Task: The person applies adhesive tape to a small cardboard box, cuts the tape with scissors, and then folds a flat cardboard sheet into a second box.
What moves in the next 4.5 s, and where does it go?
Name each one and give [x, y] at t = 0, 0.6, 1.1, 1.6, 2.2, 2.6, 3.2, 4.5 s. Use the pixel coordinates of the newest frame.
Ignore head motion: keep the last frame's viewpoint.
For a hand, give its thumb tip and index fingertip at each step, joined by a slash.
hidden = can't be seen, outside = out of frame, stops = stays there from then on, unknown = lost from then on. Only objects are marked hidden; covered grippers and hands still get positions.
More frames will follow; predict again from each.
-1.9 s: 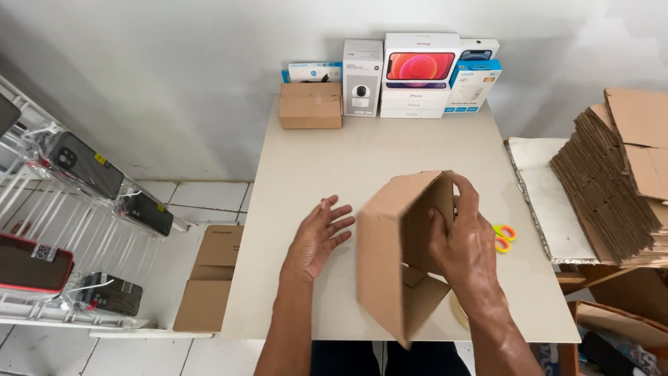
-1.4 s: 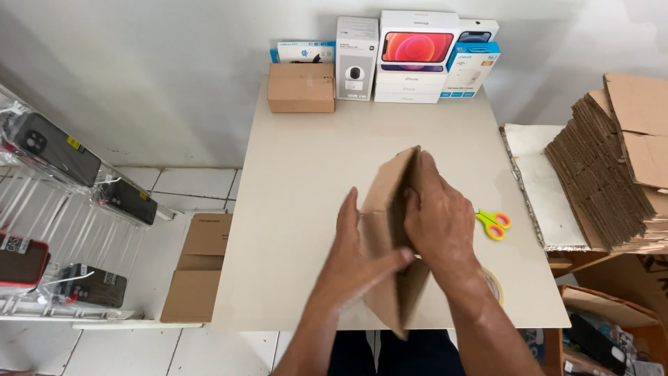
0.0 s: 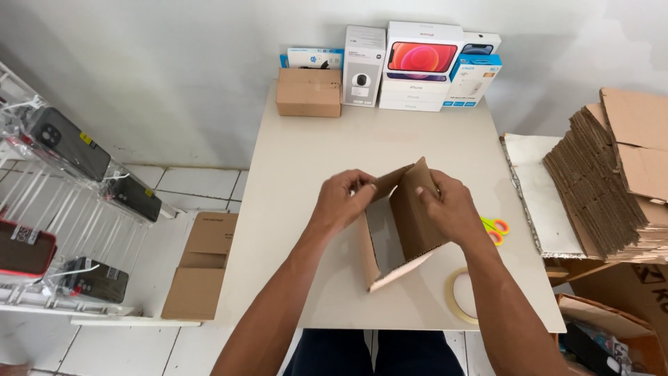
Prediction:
small brown cardboard box with flaps: [402, 223] [381, 214] [382, 221] [379, 220] [374, 226] [375, 228] [372, 226] [373, 217]
left hand: [369, 189]/[376, 184] [360, 160]/[362, 166] [383, 192]/[370, 168] [358, 187]/[359, 168] [358, 208]/[365, 191] [358, 211]/[365, 195] [357, 214]/[362, 201] [356, 228]/[375, 210]
right hand: [424, 193]/[422, 177] [388, 209]/[385, 184] [387, 244]/[385, 177] [438, 207]/[428, 180] [388, 242]/[402, 214] [386, 240]/[404, 211] [387, 241]/[402, 210] [400, 263]/[399, 264]

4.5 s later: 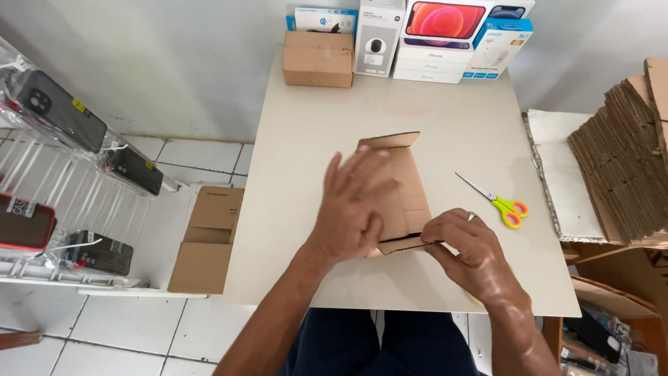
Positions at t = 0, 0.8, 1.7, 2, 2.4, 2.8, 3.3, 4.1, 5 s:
small brown cardboard box with flaps: [395, 195] [401, 202] [395, 194] [403, 196] [402, 196] [390, 189] [399, 192] [400, 197] [397, 212]
left hand: [376, 207]/[398, 188] [366, 207]/[380, 205] [385, 201]/[352, 134] [382, 193]/[355, 132] [396, 197]/[354, 123] [360, 187]/[354, 126] [380, 145]/[368, 136] [373, 157]/[374, 157] [382, 168]/[365, 166]
right hand: [421, 245]/[420, 246] [388, 231]/[422, 183] [429, 186]/[418, 175] [433, 182]/[428, 171] [426, 198]/[430, 169] [424, 171]/[398, 127] [413, 218]/[390, 177] [410, 202]/[441, 148] [380, 275]/[414, 213]

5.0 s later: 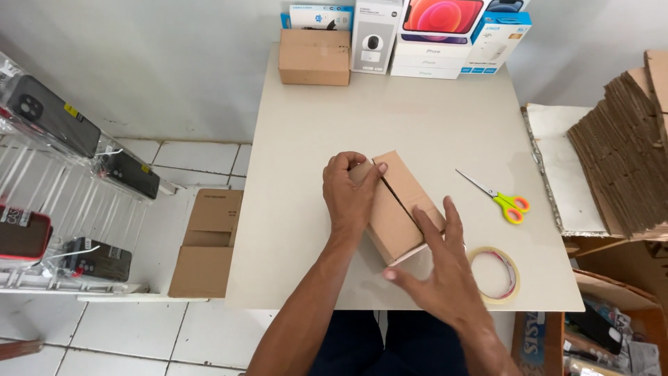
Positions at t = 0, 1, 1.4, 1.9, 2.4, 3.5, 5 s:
small brown cardboard box with flaps: [399, 209] [380, 192] [400, 178] [394, 177] [385, 183] [396, 175] [378, 185]
left hand: [382, 165]/[365, 164] [344, 169]/[356, 167] [346, 164]/[370, 167] [355, 183]/[344, 168] [334, 172]/[345, 170] [331, 181]/[357, 172] [326, 188]/[336, 181]
right hand: [384, 273]/[416, 210] [447, 201]/[436, 162] [413, 223]/[425, 203] [418, 212]/[399, 187] [391, 212]/[434, 178] [389, 230]/[436, 203] [376, 211]/[422, 173]

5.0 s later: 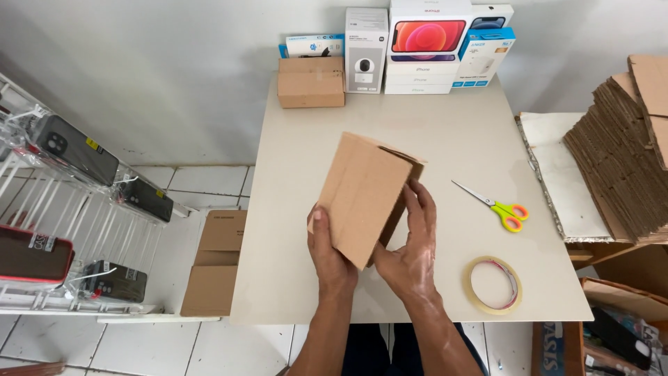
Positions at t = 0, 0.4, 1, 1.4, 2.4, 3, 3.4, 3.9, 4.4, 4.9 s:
small brown cardboard box with flaps: [367, 198] [374, 211] [390, 198] [369, 172] [405, 187] [373, 182] [371, 183] [375, 184] [374, 188] [376, 193]
left hand: [317, 203]/[329, 196] [324, 219]/[332, 203] [334, 196]/[351, 192] [319, 194]/[351, 192] [387, 178]/[350, 160] [344, 157]/[342, 171] [332, 160]/[340, 169] [336, 164]/[347, 165] [311, 170]/[343, 161] [360, 210]/[346, 167]
right hand: [367, 223]/[408, 185] [344, 244]/[463, 164] [368, 231]/[388, 194] [374, 226]/[375, 220] [377, 160]/[366, 172] [394, 191]/[396, 182] [407, 195]/[411, 176] [396, 198]/[411, 177] [399, 194]/[403, 165] [403, 194]/[425, 164]

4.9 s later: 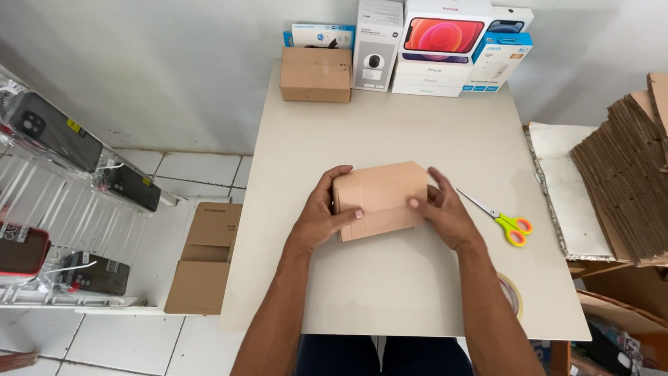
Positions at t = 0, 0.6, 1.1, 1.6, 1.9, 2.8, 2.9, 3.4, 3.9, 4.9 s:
small brown cardboard box with flaps: [380, 201] [379, 211] [379, 213] [383, 219] [381, 222] [386, 217] [385, 215] [383, 222] [382, 211] [383, 197]
left hand: [364, 219]/[351, 171] [371, 233]/[338, 173] [368, 241]/[348, 195] [377, 242]/[353, 204] [361, 204]/[335, 192] [365, 206]/[346, 193] [364, 208]/[345, 190] [392, 262]/[376, 216] [382, 247]/[372, 210] [387, 229]/[376, 189]
right hand: [408, 203]/[431, 172] [410, 223]/[411, 205] [436, 203]/[426, 185] [404, 229]/[409, 199] [402, 235]/[416, 201] [389, 230]/[394, 205] [392, 229]/[391, 205] [392, 256]/[391, 213] [393, 242]/[403, 203] [391, 232]/[406, 180]

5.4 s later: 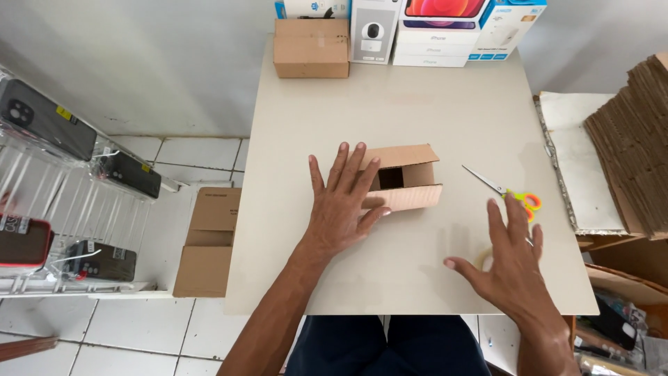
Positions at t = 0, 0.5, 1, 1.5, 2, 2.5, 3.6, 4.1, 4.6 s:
roll of clear adhesive tape: [503, 274] [502, 272] [490, 281] [474, 296] [480, 280] [468, 279] [430, 264] [426, 283] [421, 284]
left hand: [391, 207]/[378, 160] [398, 209]/[379, 160] [432, 265]/[443, 248] [455, 312]/[476, 291] [465, 313]/[459, 277] [434, 286]/[434, 267] [410, 256]/[405, 232] [411, 265]/[416, 256] [404, 263]/[409, 253]
right hand: [448, 264]/[490, 203] [479, 292]/[517, 248] [464, 317]/[528, 249] [461, 352]/[497, 255] [445, 304]/[518, 258] [470, 311]/[515, 275] [450, 291]/[466, 268] [447, 306]/[453, 285] [436, 314]/[452, 294]

